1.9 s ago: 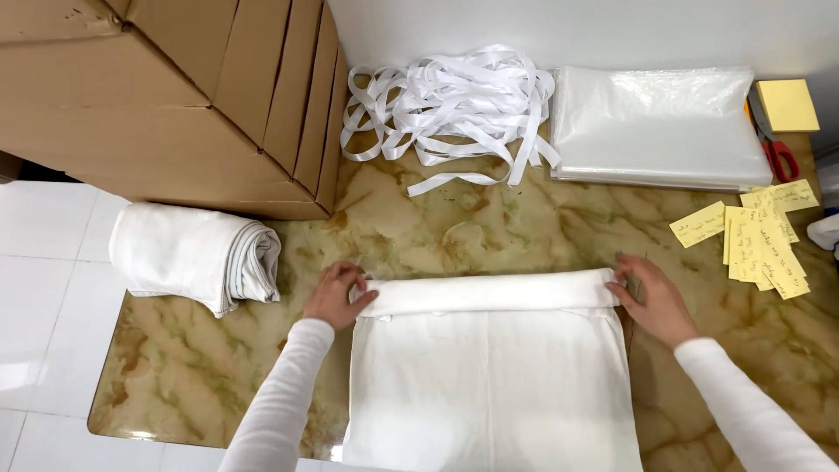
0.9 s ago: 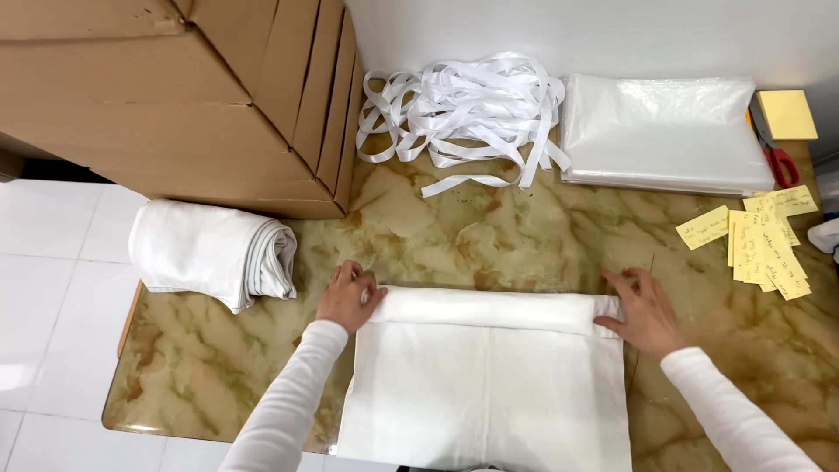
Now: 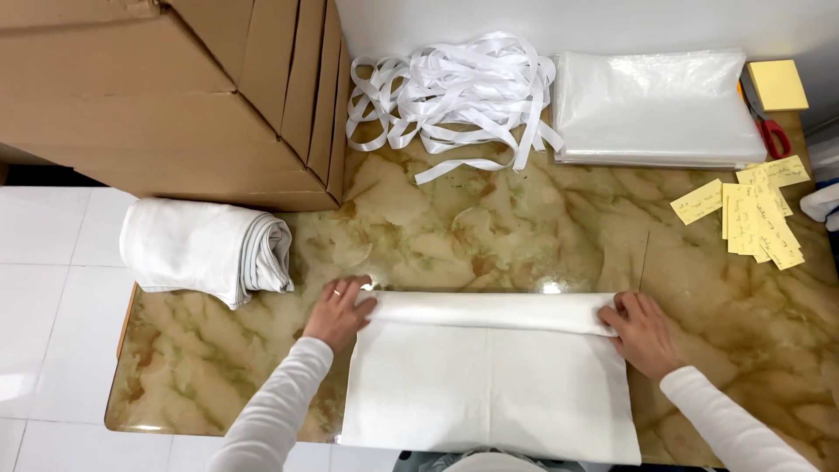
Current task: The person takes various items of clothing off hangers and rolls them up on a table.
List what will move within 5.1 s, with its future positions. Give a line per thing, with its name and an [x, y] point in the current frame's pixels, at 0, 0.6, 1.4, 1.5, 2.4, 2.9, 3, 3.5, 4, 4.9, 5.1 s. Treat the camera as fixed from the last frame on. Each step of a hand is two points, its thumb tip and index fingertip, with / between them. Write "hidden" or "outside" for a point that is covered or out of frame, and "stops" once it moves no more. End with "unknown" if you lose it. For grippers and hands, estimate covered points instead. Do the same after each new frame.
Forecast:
white cloth garment: [489, 367] [487, 376] [484, 367] [485, 368] [493, 374] [492, 366] [487, 367] [494, 375] [506, 393] [555, 337] [560, 332]
left hand: [370, 320]/[371, 303] [375, 331]/[370, 304] [388, 303]/[379, 270] [386, 310]/[379, 284] [393, 352]/[374, 320] [390, 386]/[378, 366] [384, 378]/[375, 365] [385, 402]/[377, 378] [391, 414]/[366, 379] [583, 307]/[555, 308] [574, 321]/[559, 320]
right hand: [611, 330]/[604, 315] [594, 333]/[599, 308] [596, 314]/[600, 280] [595, 316]/[595, 287] [597, 339]/[598, 302] [601, 373]/[607, 353] [597, 366]/[607, 350] [610, 368]/[601, 340] [549, 415]/[542, 371] [495, 396]/[491, 345] [525, 350]/[505, 348]

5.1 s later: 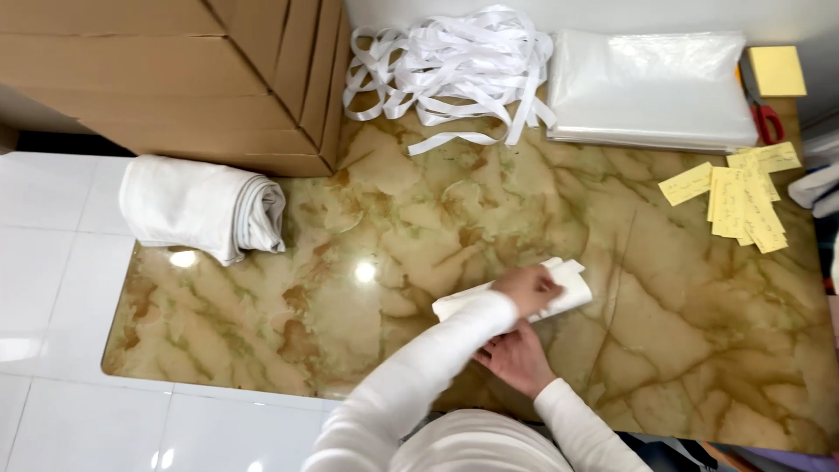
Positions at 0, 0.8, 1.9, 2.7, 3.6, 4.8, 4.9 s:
white cloth garment: [544, 299] [483, 297] [226, 275] [217, 280] stops
left hand: [560, 291]/[546, 290] [471, 318]/[461, 326] [196, 265]/[183, 296] [418, 299]/[386, 268] outside unknown
right hand: [511, 320]/[492, 317] [491, 308]/[491, 305] [435, 303]/[438, 296] outside unknown

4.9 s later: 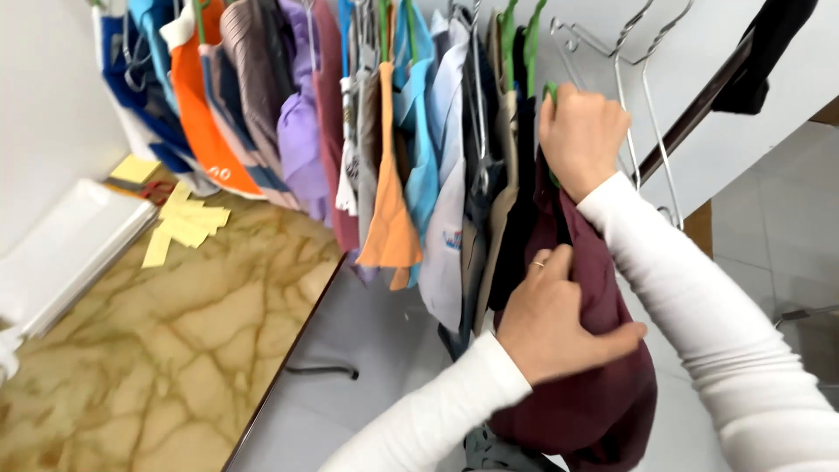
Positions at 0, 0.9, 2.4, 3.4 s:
maroon shirt: [590, 374] [518, 341] [364, 405] outside
green plastic hanger: [548, 164] [612, 153] hidden hidden
left hand: [633, 335]/[578, 309] [538, 266]/[535, 280] [228, 431]/[248, 407] outside
right hand: [546, 95]/[561, 112] [619, 19]/[627, 21] [408, 331]/[406, 320] [128, 417]/[85, 449]

